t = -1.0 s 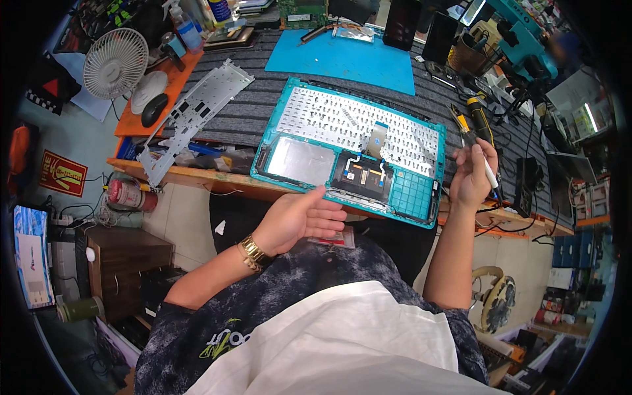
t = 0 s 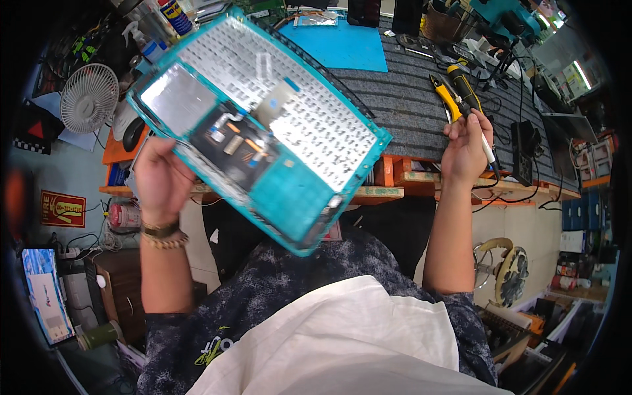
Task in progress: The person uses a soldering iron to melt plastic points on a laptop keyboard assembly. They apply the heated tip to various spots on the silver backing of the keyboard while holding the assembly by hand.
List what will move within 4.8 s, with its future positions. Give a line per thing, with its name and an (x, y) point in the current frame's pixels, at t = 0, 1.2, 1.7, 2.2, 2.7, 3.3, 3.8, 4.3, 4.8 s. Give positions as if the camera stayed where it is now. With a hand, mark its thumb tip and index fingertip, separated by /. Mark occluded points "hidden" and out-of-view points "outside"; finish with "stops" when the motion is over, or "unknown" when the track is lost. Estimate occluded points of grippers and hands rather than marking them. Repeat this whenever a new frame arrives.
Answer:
teal laptop keyboard assembly: (259, 128) (253, 126) (179, 100) (174, 82) (199, 110) (296, 144) (308, 132) (312, 129) (309, 127)
left hand: (168, 138)/(192, 116) (211, 64)/(233, 68) (232, 80)/(267, 81) (237, 81)/(286, 84) (231, 80)/(260, 85) (283, 64)/(285, 80) (318, 74)/(296, 71) (330, 71)/(300, 65) (338, 71)/(314, 65)

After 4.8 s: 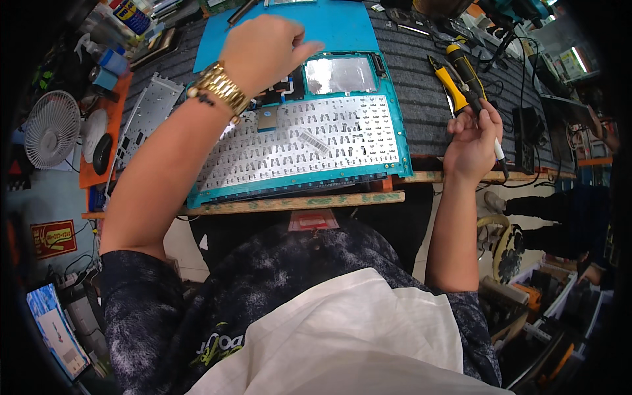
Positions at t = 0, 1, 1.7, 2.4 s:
white-handled soldering iron: (490, 130) (491, 131) (491, 131) (461, 68)
left hand: (323, 57)/(293, 51) (311, 188)/(323, 174) (339, 183)/(363, 161) (343, 186)/(360, 162)
right hand: (488, 113)/(485, 101) (489, 113)/(484, 99) (488, 114)/(483, 100) (445, 58)/(447, 49)

